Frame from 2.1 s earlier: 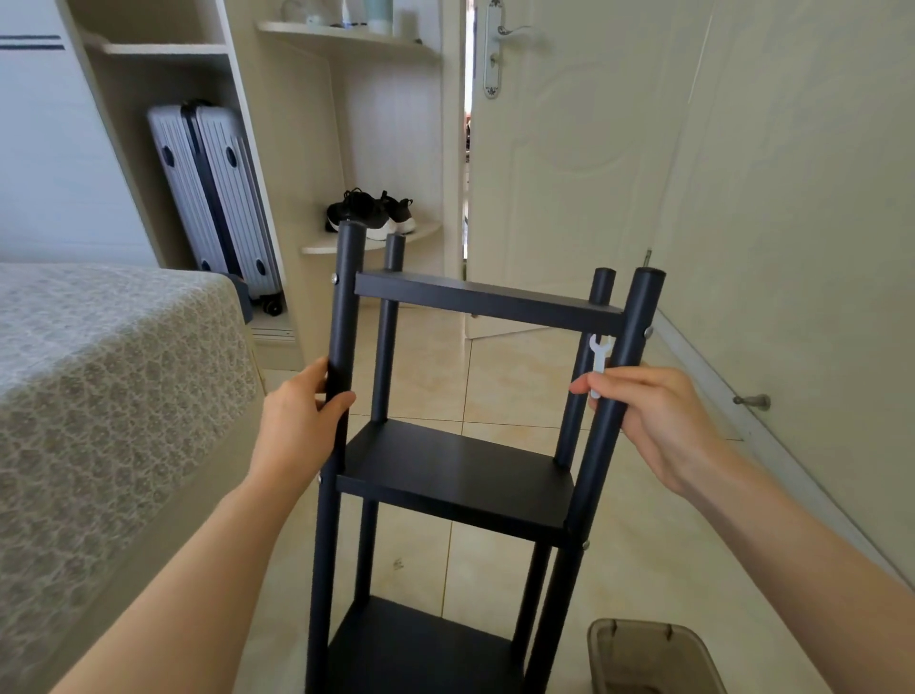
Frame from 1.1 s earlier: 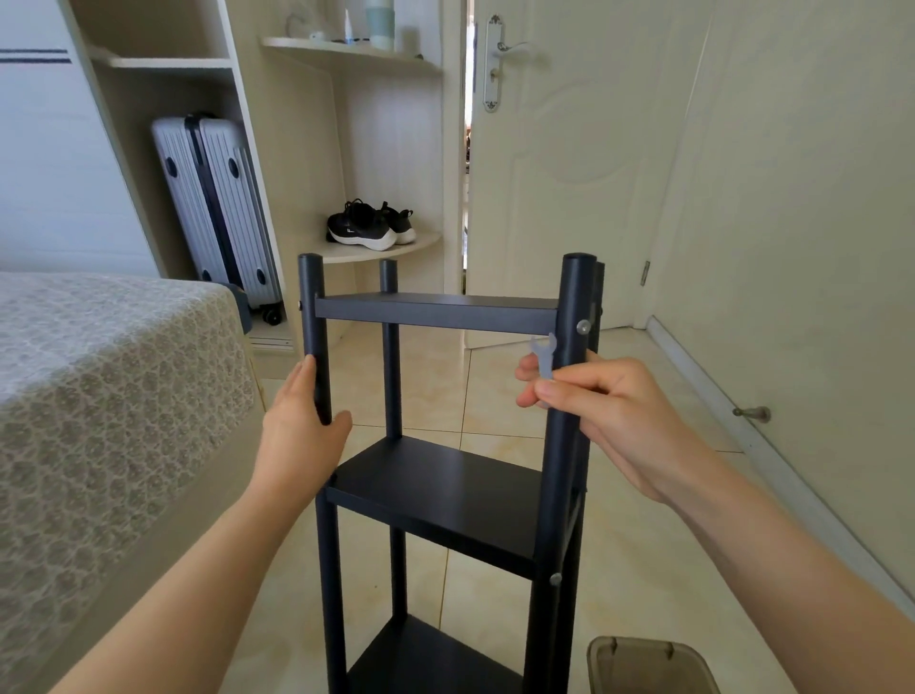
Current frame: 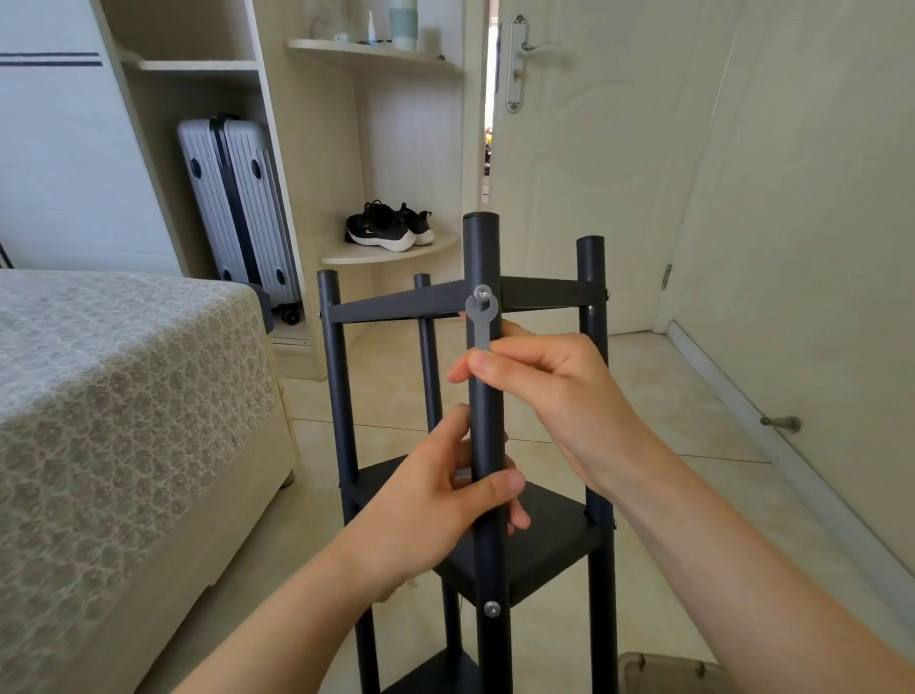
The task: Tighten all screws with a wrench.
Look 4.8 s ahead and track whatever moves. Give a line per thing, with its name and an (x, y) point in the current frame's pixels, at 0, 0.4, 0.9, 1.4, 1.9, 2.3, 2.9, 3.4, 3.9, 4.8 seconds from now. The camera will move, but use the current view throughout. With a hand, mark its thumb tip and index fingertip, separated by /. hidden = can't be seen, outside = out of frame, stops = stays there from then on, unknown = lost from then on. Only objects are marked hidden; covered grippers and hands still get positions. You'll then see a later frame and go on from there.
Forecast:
black three-tier shelf rack: (486, 537) (512, 544) (493, 531) (490, 532) (486, 532) (483, 531) (478, 535) (490, 531) (500, 534) (489, 533)
small silver wrench: (482, 331) (525, 331) (487, 341) (472, 329) (464, 320) (454, 316) (448, 314) (464, 321) (479, 325) (460, 311)
left hand: (522, 472)/(508, 434) (510, 467)/(501, 434) (461, 448)/(450, 429) (454, 456)/(449, 425) (444, 455)/(436, 434) (437, 454)/(436, 426) (440, 455)/(439, 427) (447, 454)/(448, 428) (455, 458)/(457, 426) (450, 455)/(450, 433)
right hand: (469, 356)/(445, 373) (507, 354)/(483, 370) (480, 362)/(468, 390) (464, 340)/(448, 369) (456, 330)/(445, 360) (449, 325)/(434, 352) (440, 320)/(441, 358) (457, 332)/(461, 375) (472, 341)/(488, 381) (459, 319)/(456, 356)

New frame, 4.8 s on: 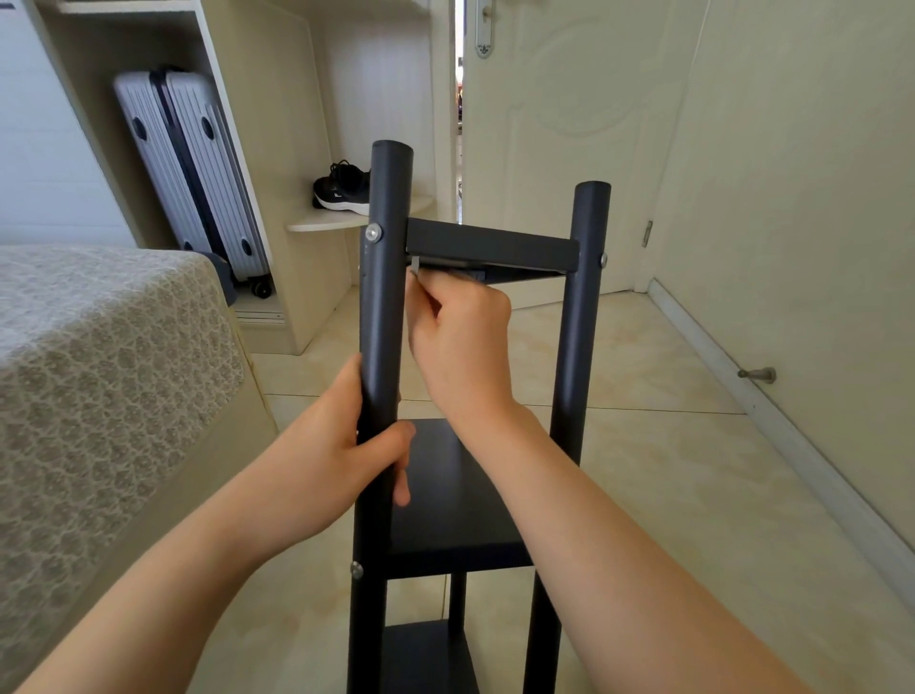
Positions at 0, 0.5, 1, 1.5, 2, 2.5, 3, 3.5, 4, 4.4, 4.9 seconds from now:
black three-tier shelf rack: (452, 498) (459, 497) (460, 498) (454, 504) (452, 502) (461, 492) (459, 484) (464, 483) (472, 485) (461, 488) (462, 489)
small silver wrench: (415, 263) (425, 276) (426, 272) (414, 268) (424, 272) (549, 298) (582, 297) (576, 282) (557, 282) (519, 293) (490, 286)
left hand: (410, 419)/(406, 395) (409, 422)/(407, 386) (411, 425)/(411, 385) (410, 428)/(411, 397) (408, 425)/(412, 400) (421, 400)/(407, 359) (412, 388)/(399, 364) (409, 369)/(396, 366) (399, 368)/(389, 349) (378, 366)/(315, 285) (446, 404)/(424, 309)
right hand: (414, 272)/(413, 314) (421, 292)/(439, 341) (417, 280)/(441, 338) (408, 276)/(419, 325) (418, 281)/(433, 327) (546, 319)/(539, 354) (563, 315)/(541, 327) (555, 303)/(532, 309) (537, 308)/(515, 309) (509, 319)/(479, 330) (476, 310)/(448, 307)

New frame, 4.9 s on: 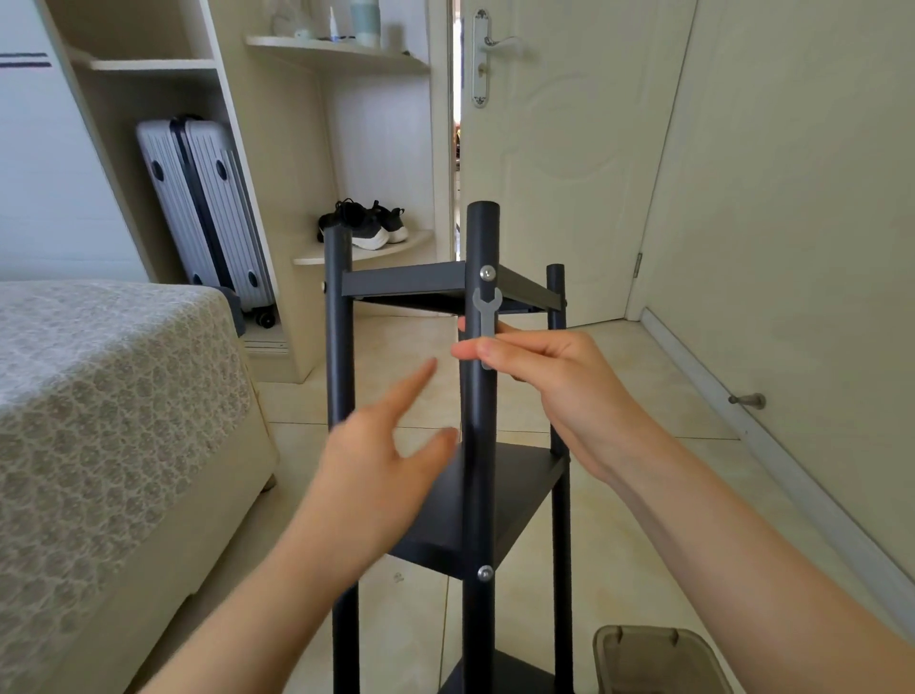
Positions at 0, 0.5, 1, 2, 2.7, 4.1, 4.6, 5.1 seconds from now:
small silver wrench: (488, 323) (454, 322) (474, 345) (429, 323) (424, 320) (438, 323) (429, 318) (427, 312)
left hand: (449, 428)/(429, 343) (477, 422)/(462, 375) (443, 414)/(417, 408) (411, 423)/(393, 423) (407, 421)/(386, 425) (411, 417)/(394, 419) stops
right hand: (476, 344)/(451, 342) (444, 345)/(424, 345) (463, 364)/(446, 374) (417, 339)/(423, 380) (416, 325)/(418, 366) (426, 337)/(437, 380) (415, 325)/(411, 367) (416, 318)/(406, 350)

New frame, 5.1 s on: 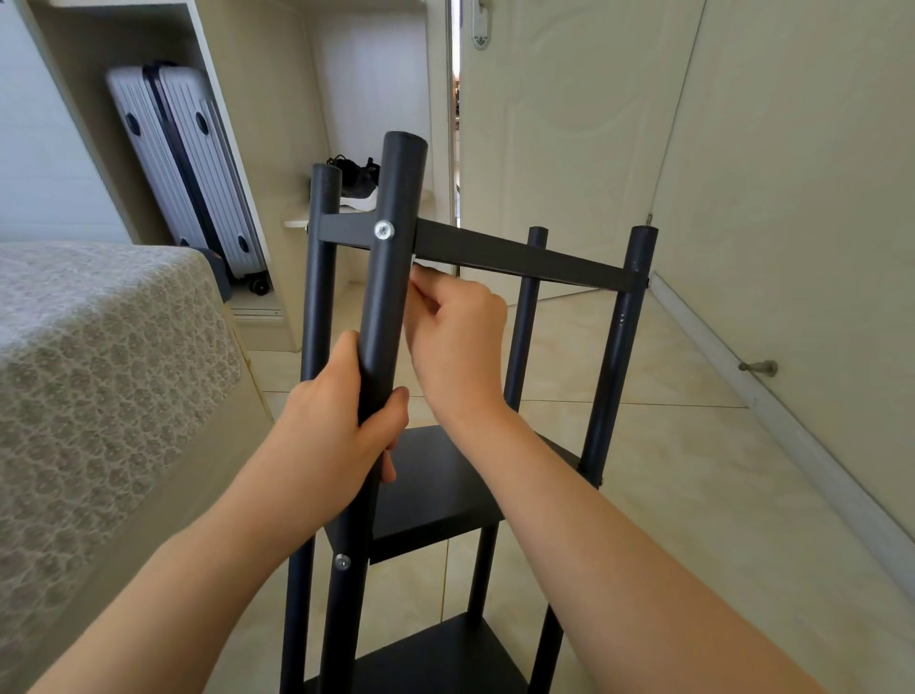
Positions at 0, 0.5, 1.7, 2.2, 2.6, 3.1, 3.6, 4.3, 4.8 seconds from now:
black three-tier shelf rack: (440, 486) (440, 486) (451, 483) (433, 490) (440, 484) (462, 490) (460, 485) (444, 463) (457, 470)
small silver wrench: (415, 265) hidden (424, 269) (414, 263) (432, 290) (581, 356) (620, 348) (617, 342) (598, 340)
left hand: (398, 385)/(377, 387) (404, 386)/(385, 383) (404, 385)/(388, 381) (400, 387)/(383, 382) (401, 386)/(389, 375) (409, 396)/(391, 377) (395, 396)/(385, 373) (335, 359)/(320, 342) (329, 374)/(307, 363)
right hand: (403, 272)/(391, 309) (411, 264)/(397, 286) (415, 281)/(406, 320) (411, 264)/(403, 268) (424, 303)/(424, 344) (580, 371)/(568, 387) (604, 367)/(595, 371) (602, 354)/(588, 361) (584, 356)/(568, 365)

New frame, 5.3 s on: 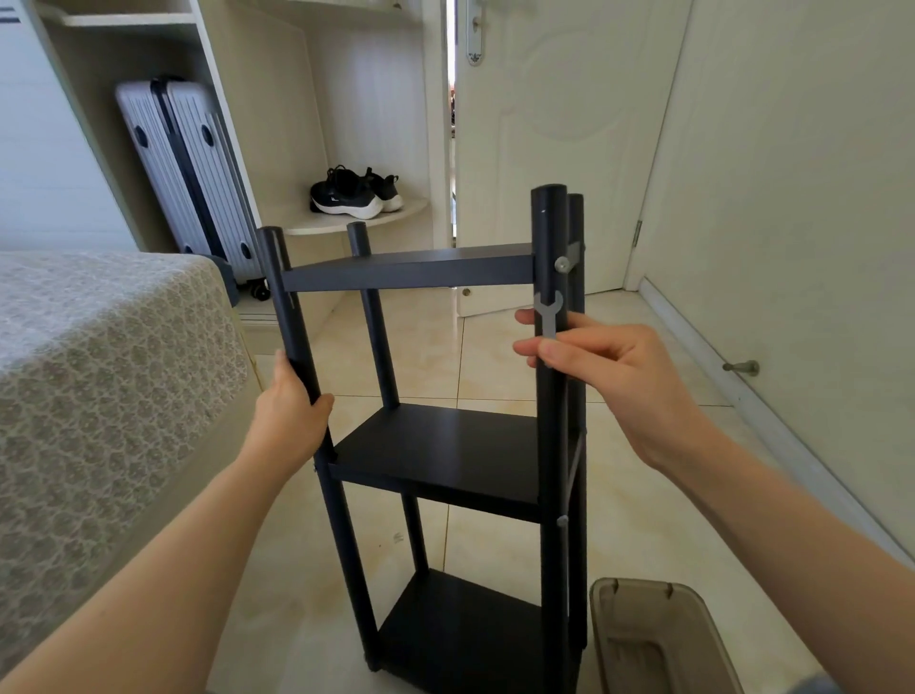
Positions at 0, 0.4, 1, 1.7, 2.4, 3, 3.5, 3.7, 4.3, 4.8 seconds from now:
black three-tier shelf rack: (450, 455) (447, 452) (473, 448) (472, 459) (482, 473) (483, 476) (483, 476) (482, 478) (490, 474) (503, 476)
small silver wrench: (549, 323) (534, 314) (499, 286) (458, 272) (483, 299) (465, 267) (452, 266) (450, 261) (476, 276) (484, 268)
left hand: (326, 394)/(285, 357) (316, 410)/(266, 342) (472, 396)/(465, 357) (440, 345)/(454, 356) (441, 350)/(453, 357) (438, 357)/(451, 357) (439, 363)/(449, 365) (439, 365)/(446, 368) (447, 363)/(454, 364) (465, 365)/(465, 371)
right hand: (538, 345)/(515, 344) (524, 337)/(502, 332) (485, 304)/(462, 301) (447, 297)/(420, 298) (473, 319)/(460, 336) (455, 278)/(442, 310) (441, 272)/(431, 309) (439, 266)/(429, 291) (466, 287)/(459, 321) (473, 274)/(496, 324)

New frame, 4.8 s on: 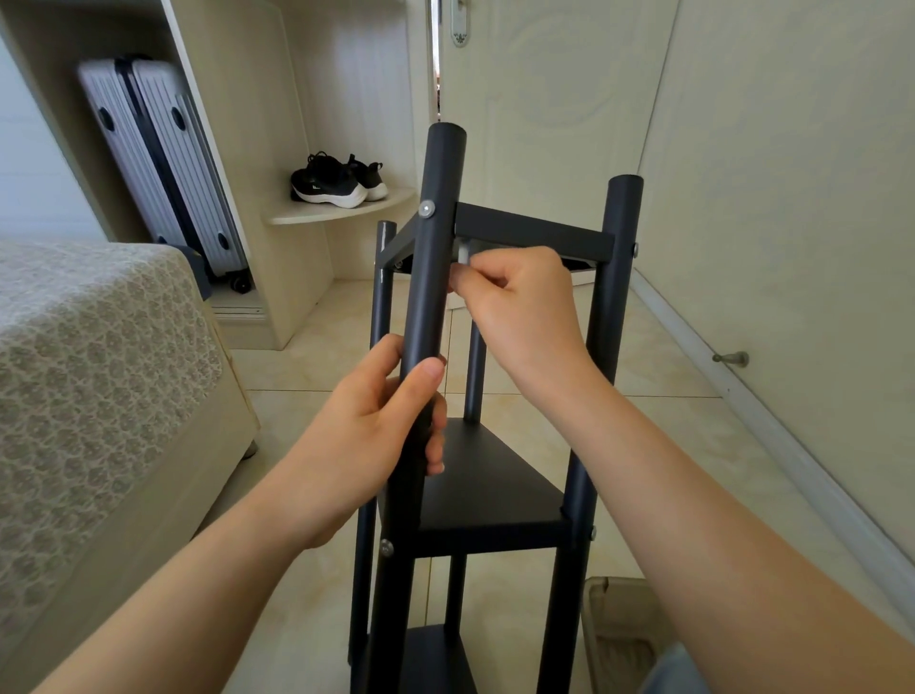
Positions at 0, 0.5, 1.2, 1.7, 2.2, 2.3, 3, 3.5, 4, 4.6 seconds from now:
black three-tier shelf rack: (483, 486) (481, 486) (476, 485) (481, 485) (471, 488) (468, 483) (435, 472) (459, 464) (483, 458) (480, 463)
small silver wrench: (463, 255) (455, 249) (461, 259) (457, 254) (445, 250) (444, 253) (555, 292) (580, 279) (589, 268) (518, 261)
left hand: (440, 364)/(442, 369) (438, 365)/(443, 368) (431, 364)/(441, 362) (438, 368)/(441, 368) (426, 367)/(435, 368) (422, 363)/(429, 362) (395, 367)/(397, 337) (410, 347)/(414, 329) (410, 345)/(417, 327) (454, 366)/(452, 338)
right hand: (451, 262)/(477, 317) (442, 256)/(433, 285) (450, 271)/(457, 322) (448, 261)/(444, 308) (439, 258)/(431, 297) (438, 264)/(437, 307) (539, 309)/(518, 324) (559, 295)/(541, 297) (567, 283)/(551, 284) (503, 285)/(475, 287)

